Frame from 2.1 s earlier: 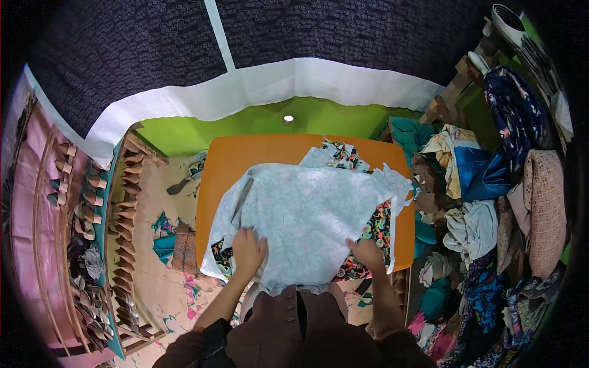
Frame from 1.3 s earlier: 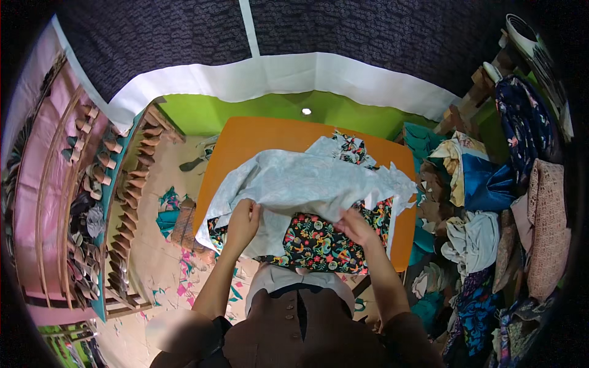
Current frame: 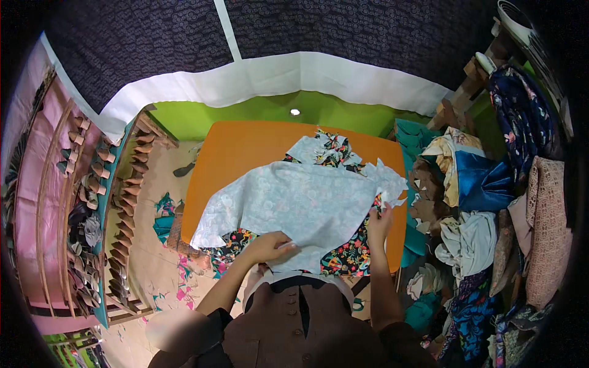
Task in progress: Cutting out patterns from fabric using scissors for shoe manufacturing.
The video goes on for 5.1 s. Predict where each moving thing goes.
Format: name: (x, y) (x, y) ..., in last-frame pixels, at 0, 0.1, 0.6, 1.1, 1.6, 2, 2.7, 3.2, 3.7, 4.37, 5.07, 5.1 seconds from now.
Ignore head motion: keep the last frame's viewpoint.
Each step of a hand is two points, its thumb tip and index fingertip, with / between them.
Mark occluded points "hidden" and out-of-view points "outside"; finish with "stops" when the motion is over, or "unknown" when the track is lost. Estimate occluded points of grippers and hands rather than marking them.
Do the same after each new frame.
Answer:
large black floral fabric with pale blue reverse: (299, 212) (299, 212) (296, 216) (252, 187) (260, 190) (267, 184) (275, 187) (267, 193) (257, 194) (242, 187) (264, 187) (268, 187)
left hand: (286, 247)/(286, 239) (276, 229)/(269, 213) (233, 217)/(225, 205) (166, 151)/(163, 142) (220, 147)/(220, 132) (224, 137)/(226, 124) (269, 159)/(262, 138) (281, 209)/(279, 204) (247, 201)/(246, 187) (226, 189)/(230, 177) (287, 208)/(286, 192) (292, 209)/(291, 192)
right hand: (371, 208)/(381, 202) (380, 203)/(393, 200) (349, 218)/(365, 209) (320, 177)/(323, 162) (314, 170)/(323, 159) (354, 167)/(364, 155) (355, 185)/(367, 172) (336, 226)/(333, 209) (295, 233)/(295, 214) (301, 235)/(301, 226) (378, 231)/(379, 224) (381, 230)/(382, 224)

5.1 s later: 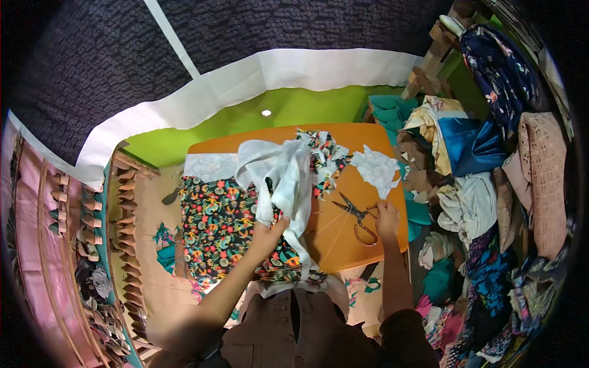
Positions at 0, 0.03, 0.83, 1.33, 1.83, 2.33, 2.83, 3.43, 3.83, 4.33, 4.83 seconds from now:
large black floral fabric with pale blue reverse: (258, 202) (262, 201) (275, 203) (272, 204) (286, 204) (282, 210) (271, 214) (260, 207) (263, 205) (267, 206) (263, 208)
large tailor's scissors with brown handles: (359, 215) (363, 214) (378, 213) stops
left hand: (286, 218)/(281, 201) (292, 217)/(285, 200) (321, 215)/(318, 212) (328, 218)/(318, 211) (343, 244)/(344, 223) (268, 213)/(259, 204) (223, 219)/(221, 214) (221, 170)/(220, 162) (253, 211)/(241, 201) (275, 208)/(263, 195) (270, 256)/(269, 245)
right hand: (379, 212)/(378, 205) (382, 211)/(381, 204) (356, 200)/(358, 202) (336, 218)/(337, 211) (360, 218)/(354, 206) (338, 200)/(337, 187) (311, 207)/(309, 195) (296, 229)/(295, 212) (307, 197)/(306, 193) (313, 206)/(309, 191) (300, 238)/(295, 222)

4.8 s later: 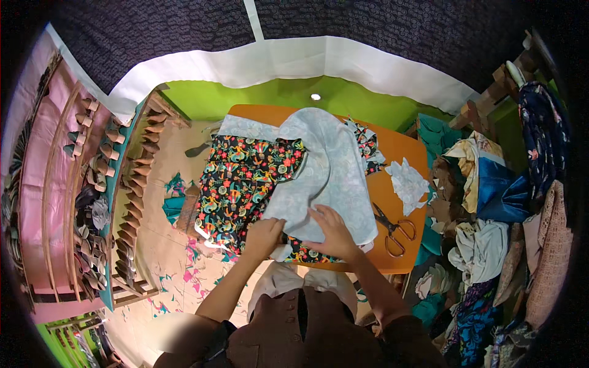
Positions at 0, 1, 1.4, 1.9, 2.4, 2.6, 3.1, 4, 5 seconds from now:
large black floral fabric with pale blue reverse: (290, 186) (293, 189) (311, 189) (308, 195) (307, 200) (306, 202) (305, 205) (307, 205) (305, 198)
left hand: (281, 235)/(284, 225) (300, 212)/(308, 214) (282, 190)/(284, 184) (300, 233)/(310, 230) (300, 250)/(283, 227) (310, 254)/(297, 235) (269, 259)/(302, 247) (342, 285)/(342, 274) (319, 257)/(320, 254)
right hand: (317, 227)/(317, 209) (369, 244)/(355, 229) (389, 247)/(378, 232) (364, 244)/(339, 238) (367, 255)/(358, 236) (364, 252)/(354, 239) (358, 256)/(341, 253) (357, 259)/(346, 254) (397, 238)/(399, 220)

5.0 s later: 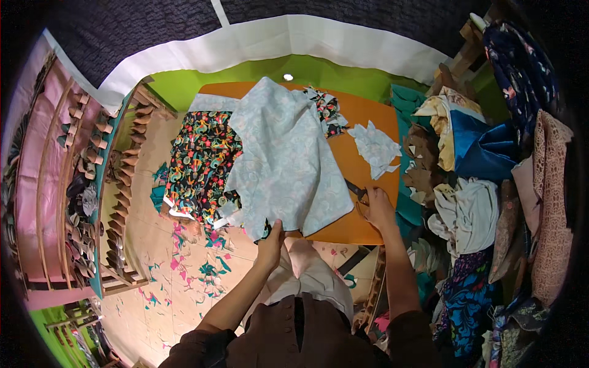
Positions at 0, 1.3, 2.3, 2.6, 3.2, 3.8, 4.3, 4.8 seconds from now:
large tailor's scissors with brown handles: (363, 194) (282, 261) (273, 242) (270, 241) (269, 238) (275, 240) (275, 239) (271, 236)
left hand: (279, 221)/(281, 220) (275, 225)/(271, 222) (274, 229)/(277, 239) (270, 225)/(271, 228) (272, 228)/(272, 229) (275, 235)/(274, 238) (273, 232)/(273, 235) (271, 237)/(270, 237)
right hand: (370, 208)/(371, 187) (283, 268)/(273, 261) (273, 253)/(270, 249) (272, 253)/(269, 252) (276, 249)/(270, 252) (286, 249)/(274, 247) (289, 245)/(272, 251) (289, 242)/(273, 250)

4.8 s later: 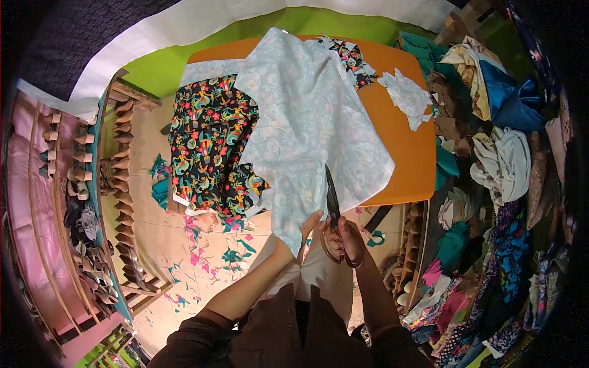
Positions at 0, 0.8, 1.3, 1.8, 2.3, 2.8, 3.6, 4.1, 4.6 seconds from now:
large black floral fabric with pale blue reverse: (281, 132) (281, 131) (281, 131) (278, 132) (278, 125) (274, 129) (269, 139) stops
large tailor's scissors with brown handles: (335, 217) (339, 219) (338, 204) (342, 204) (351, 197) (346, 187) (348, 189) (344, 188) (341, 186)
left hand: (321, 215)/(315, 215) (288, 197)/(305, 192) (292, 203)/(317, 200) (290, 207)/(311, 204) (322, 184)/(313, 175) (333, 195)/(328, 186) (342, 197)/(332, 199) stops
right hand: (344, 217)/(323, 229) (348, 222)/(324, 227) (345, 205)/(335, 221) (347, 203)/(337, 220) (356, 197)/(352, 215) (349, 181)/(348, 203) (349, 174)/(349, 201) (344, 172)/(341, 199) (341, 172)/(342, 200)

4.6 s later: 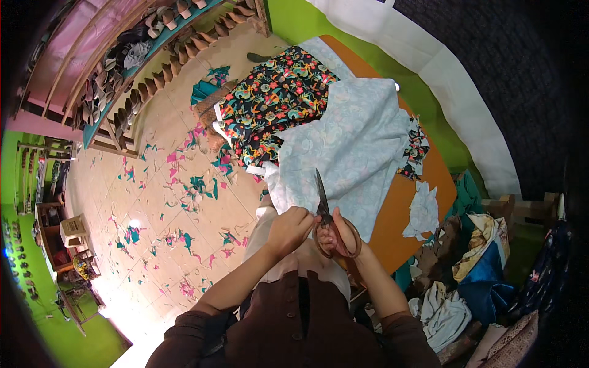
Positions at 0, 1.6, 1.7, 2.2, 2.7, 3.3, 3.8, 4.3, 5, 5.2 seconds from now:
large tailor's scissors with brown handles: (326, 215) (323, 207) (320, 206) (317, 203) (319, 204) (319, 209) (318, 209) (301, 208) (293, 191) (291, 187)
left hand: (315, 222)/(310, 220) (311, 205)/(310, 198) (312, 209)/(310, 199) (311, 213)/(308, 206) (313, 216)/(309, 212) (311, 224)/(313, 216) (288, 181)/(276, 172) (289, 181)/(289, 177) (288, 174)/(283, 177) (289, 173)/(285, 172)
right hand: (335, 207)/(316, 224) (328, 207)/(321, 226) (325, 204)/(320, 224) (324, 200)/(320, 222) (326, 198)/(324, 222) (322, 198)/(321, 223) (326, 203)/(315, 222) (303, 212)/(288, 216) (297, 194)/(278, 198) (295, 192)/(278, 197)

